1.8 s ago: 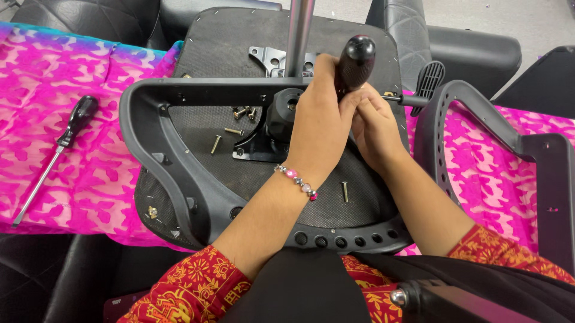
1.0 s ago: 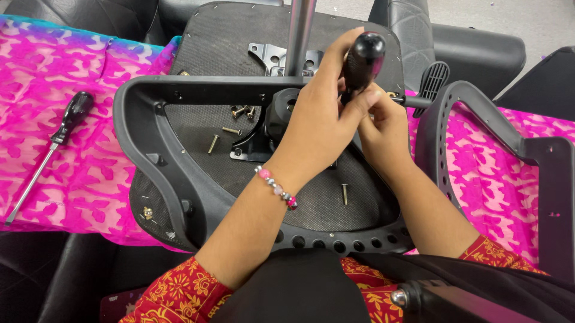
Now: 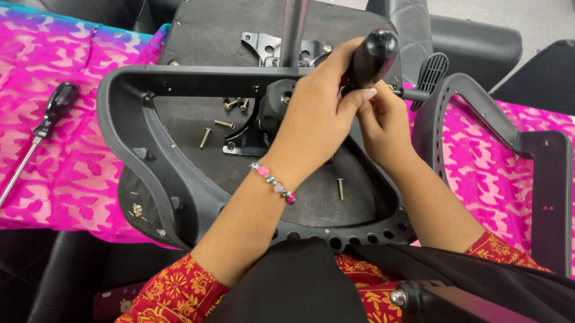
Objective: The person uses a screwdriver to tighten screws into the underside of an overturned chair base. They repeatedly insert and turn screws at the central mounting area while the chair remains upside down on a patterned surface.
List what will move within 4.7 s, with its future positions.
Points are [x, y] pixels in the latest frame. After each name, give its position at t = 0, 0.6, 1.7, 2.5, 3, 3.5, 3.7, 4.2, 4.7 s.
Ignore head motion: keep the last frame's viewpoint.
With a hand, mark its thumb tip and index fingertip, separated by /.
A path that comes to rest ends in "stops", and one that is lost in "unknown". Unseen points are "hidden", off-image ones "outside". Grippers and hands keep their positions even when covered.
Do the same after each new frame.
black-handled screwdriver: [368, 66] [373, 78] [371, 73] [376, 75] [372, 80] [346, 72] [352, 69] [349, 62] [359, 80]
left hand: [374, 90]/[370, 43] [392, 96]/[358, 84] [375, 99]/[351, 89] [348, 142]/[339, 114] [346, 143]/[335, 114] [345, 143]/[332, 125] [348, 140]/[335, 120] [349, 144]/[329, 116] [346, 144]/[335, 121]
right hand: [355, 96]/[349, 86] [356, 108]/[360, 96] [355, 105]/[363, 93] [364, 98]/[344, 84] [351, 98]/[363, 79] [348, 93]/[337, 88] [358, 89]/[333, 85] [350, 87]/[331, 86] [357, 87]/[342, 103]

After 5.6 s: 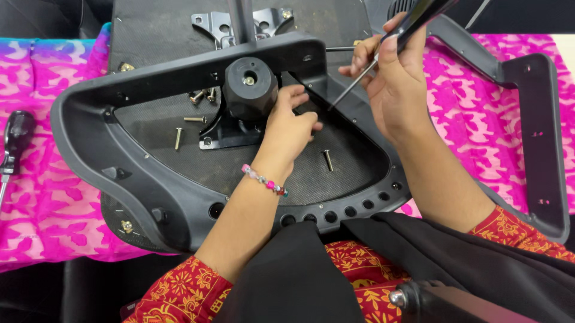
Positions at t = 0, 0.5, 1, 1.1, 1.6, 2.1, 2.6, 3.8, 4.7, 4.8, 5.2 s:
black-handled screwdriver: [397, 38] [364, 39] [354, 42] [354, 41] [329, 27] [321, 14] [316, 18] [310, 15] [334, 8] [330, 12] [324, 14]
black plastic chair armrest: [198, 73] [197, 78] [197, 77] [196, 76] [195, 72] [199, 71] [199, 69] [204, 60] [194, 72] stops
left hand: [310, 121]/[300, 94] [311, 105]/[307, 95] [312, 103]/[310, 93] [313, 103]/[311, 94] [305, 95]/[311, 96] [309, 94]/[314, 94] [332, 99]/[297, 62] [333, 36]/[299, 30] [330, 43]/[322, 8] [327, 46]/[318, 22] [330, 46]/[304, 33]
right hand: [401, 31]/[386, 30] [348, 46]/[358, 35] [333, 56]/[344, 42] [332, 56]/[343, 37] [302, 47]/[322, 26] [302, 42]/[310, 30] [304, 59]/[300, 44] [318, 56]/[312, 43] [324, 50]/[308, 37] [323, 54]/[311, 37] [324, 55]/[300, 59]

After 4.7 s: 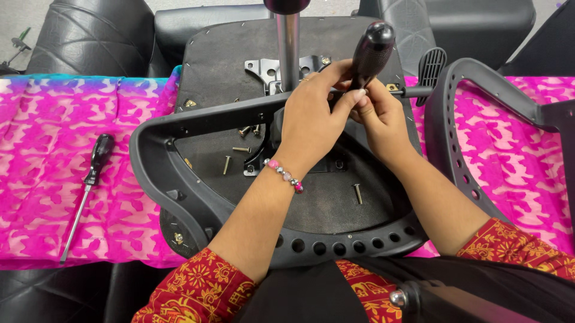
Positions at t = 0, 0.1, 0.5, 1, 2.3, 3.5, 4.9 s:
black-handled screwdriver: [368, 61] [365, 64] [359, 65] [356, 76] [373, 86] [365, 79] [328, 95]
left hand: [362, 92]/[357, 63] [360, 93]/[353, 73] [363, 94]/[340, 83] [366, 102]/[347, 88] [339, 125]/[336, 122] [335, 119]/[333, 128] [326, 102]/[328, 112]
right hand: [358, 94]/[344, 81] [356, 97]/[347, 81] [357, 98]/[335, 99] [338, 125]/[338, 116] [340, 121]/[335, 117] [341, 117]/[340, 113] [334, 125]/[332, 120]

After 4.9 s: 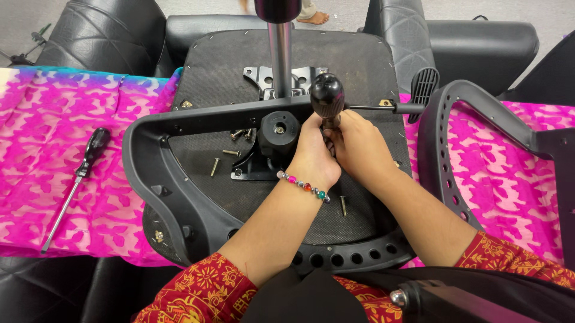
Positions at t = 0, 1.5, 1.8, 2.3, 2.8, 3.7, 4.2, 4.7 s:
black-handled screwdriver: [328, 102] [376, 103] [383, 88] [381, 79] [381, 81] [393, 70] [397, 75] [408, 72]
black plastic chair armrest: [237, 116] [243, 111] [242, 111] [242, 111] [242, 111] [247, 107] stops
left hand: [327, 109]/[327, 119] [342, 134]/[346, 136] [341, 129]/[347, 129] [338, 130]/[331, 126] [341, 129]/[325, 120] [345, 132]/[346, 127] [346, 129]/[337, 126] [347, 128]/[342, 127]
right hand: [332, 131]/[331, 127] [351, 132]/[347, 129] [349, 130]/[345, 126] [348, 127]/[347, 124] [351, 126]/[351, 122] [359, 119]/[362, 117] [360, 121]/[360, 120] [362, 121]/[369, 111]

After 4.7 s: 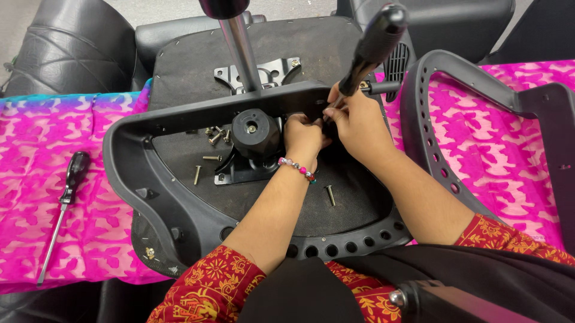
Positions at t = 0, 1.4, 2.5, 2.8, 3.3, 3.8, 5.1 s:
black-handled screwdriver: [367, 56] [347, 64] [330, 64] [354, 68] [313, 84] [342, 58] [328, 59]
right hand: [329, 111]/[334, 100] [319, 100]/[329, 111] [320, 92]/[318, 72] [329, 92]/[335, 77] [311, 106]/[298, 95] [345, 68]/[326, 80] [344, 70]/[305, 82]

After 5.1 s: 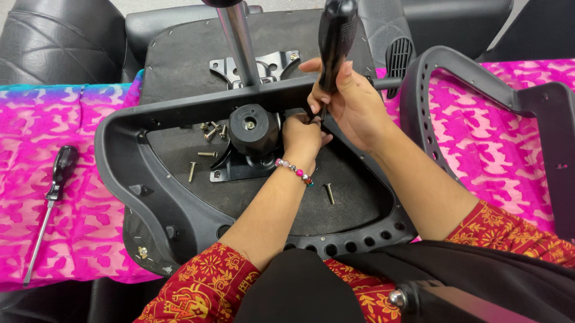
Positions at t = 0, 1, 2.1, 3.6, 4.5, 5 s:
black-handled screwdriver: [334, 50] [367, 70] [368, 71] [338, 62] [340, 57] [335, 59]
left hand: [319, 117]/[322, 123] [333, 125]/[326, 118] stops
right hand: [352, 63]/[309, 75] [393, 55]/[353, 67] [342, 86]/[349, 78] [350, 67]/[327, 77] [338, 82]/[317, 76] [345, 72]/[318, 77]

